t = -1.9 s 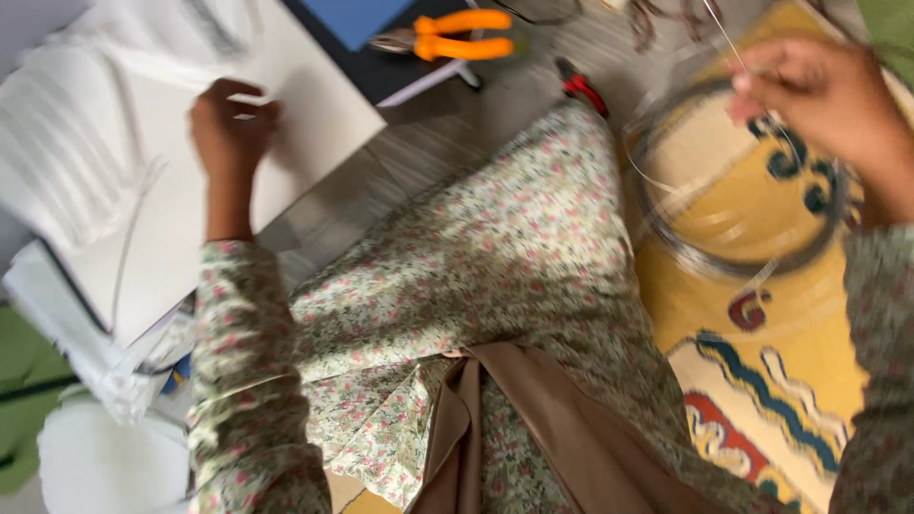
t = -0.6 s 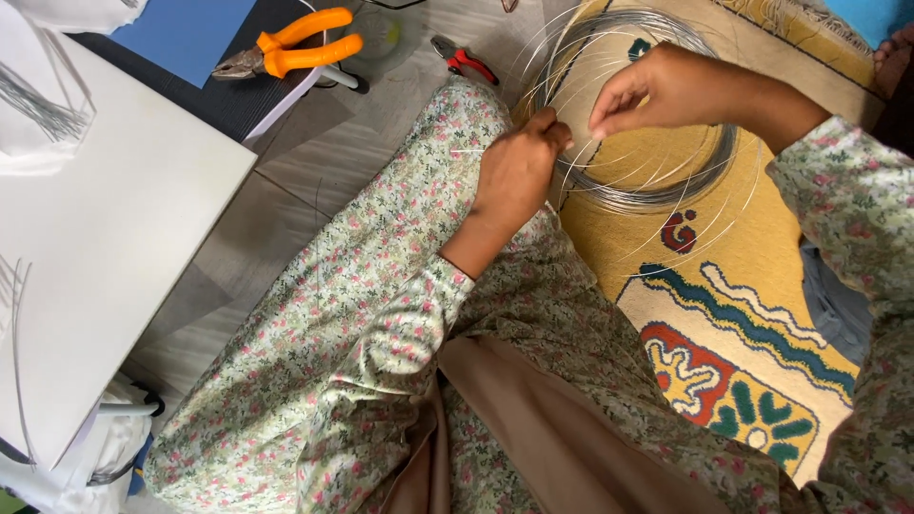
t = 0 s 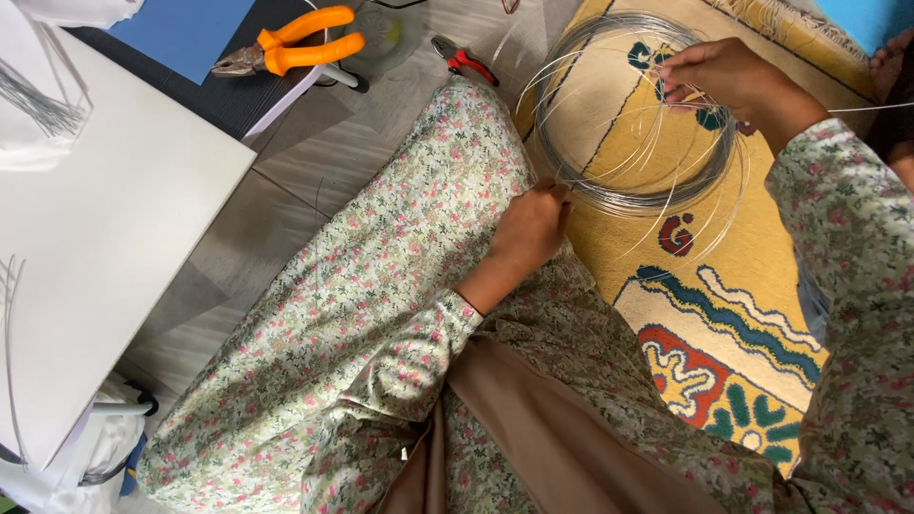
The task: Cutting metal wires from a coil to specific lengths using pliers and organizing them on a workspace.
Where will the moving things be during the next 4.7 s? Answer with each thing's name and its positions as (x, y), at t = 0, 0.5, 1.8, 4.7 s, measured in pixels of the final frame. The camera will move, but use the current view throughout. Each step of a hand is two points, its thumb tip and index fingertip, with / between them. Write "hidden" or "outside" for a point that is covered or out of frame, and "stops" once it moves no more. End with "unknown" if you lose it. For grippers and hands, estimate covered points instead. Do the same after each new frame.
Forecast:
bunch of loose curved wires: (643, 128) (634, 126) (604, 102) (592, 117)
left hand: (566, 206)/(564, 204) (578, 206)/(583, 205) (503, 71)/(511, 53) (512, 7)/(494, 30)
right hand: (664, 75)/(661, 76) (669, 45)/(645, 60) (613, 99)/(604, 75) (578, 166)/(583, 172)

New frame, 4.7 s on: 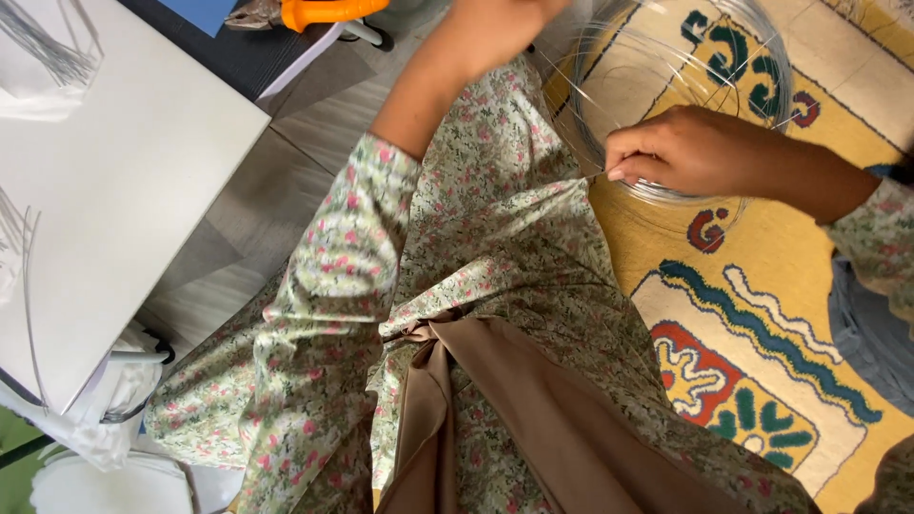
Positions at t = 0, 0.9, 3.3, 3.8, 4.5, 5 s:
thin cut wire strands: hidden (586, 174) hidden hidden outside (194, 192)
bunch of loose curved wires: (643, 121) (657, 125) hidden hidden (702, 212) (702, 212)
left hand: outside/(540, 13) (563, 191)/(565, 189) (553, 263)/(559, 243) (571, 231)/(573, 219) (395, 121)/(384, 45) (140, 229)/(156, 176)

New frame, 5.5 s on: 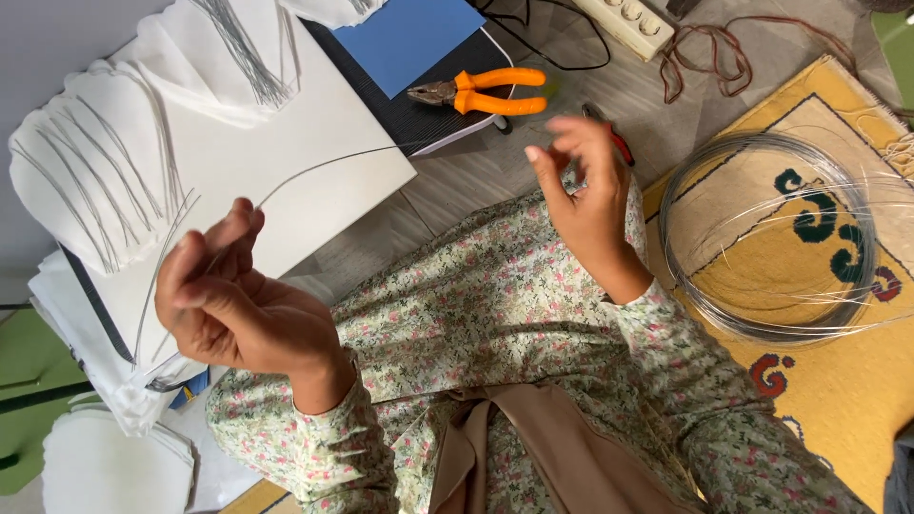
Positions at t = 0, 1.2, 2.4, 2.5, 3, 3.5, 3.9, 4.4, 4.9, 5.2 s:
thin cut wire strands: (293, 177) (407, 231) (304, 351) (312, 349) (323, 350) (310, 340) (304, 358) (305, 385) (320, 377) (321, 378)
left hand: (177, 292)/(184, 236) (272, 191)/(281, 164) (170, 333)/(157, 325) (168, 330)/(151, 324) (157, 322)/(134, 315) (167, 314)/(144, 304) (144, 330)/(120, 320) (140, 359)/(127, 345) (168, 346)/(149, 335) (170, 348)/(146, 338)
right hand: (534, 149)/(554, 129) (482, 262)/(471, 248) (486, 363)/(467, 352) (501, 357)/(482, 345) (519, 368)/(506, 358) (512, 362)/(496, 356) (482, 325)/(470, 323) (454, 307)/(457, 305) (451, 272)/(454, 269) (462, 276)/(460, 286)

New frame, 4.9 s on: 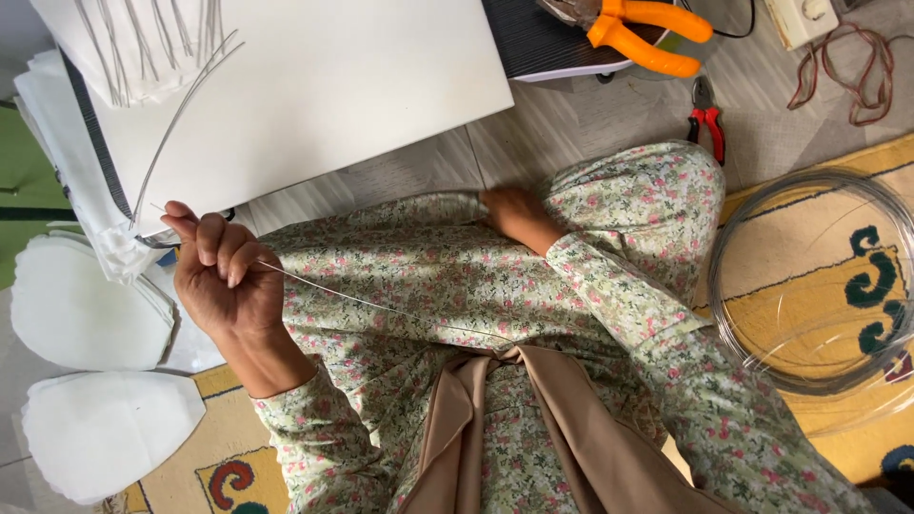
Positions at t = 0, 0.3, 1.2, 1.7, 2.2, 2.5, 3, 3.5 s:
thin cut wire strands: (350, 298) (350, 299) (453, 276) (460, 262) (472, 247) (460, 221) (455, 222) (494, 237)
left hand: (184, 221)/(164, 205) (186, 224)/(160, 207) (367, 198)/(385, 188) (398, 203)/(409, 186) (415, 192)/(435, 168) (400, 158)/(424, 128) (407, 154)/(427, 125) (423, 147)/(448, 105)
right hand: (490, 209)/(493, 207) (499, 217)/(492, 226) (533, 151)/(534, 135) (533, 193)/(526, 171) (464, 226)/(460, 223) (461, 193)/(445, 184) (454, 185)/(450, 172) (494, 209)/(495, 196)

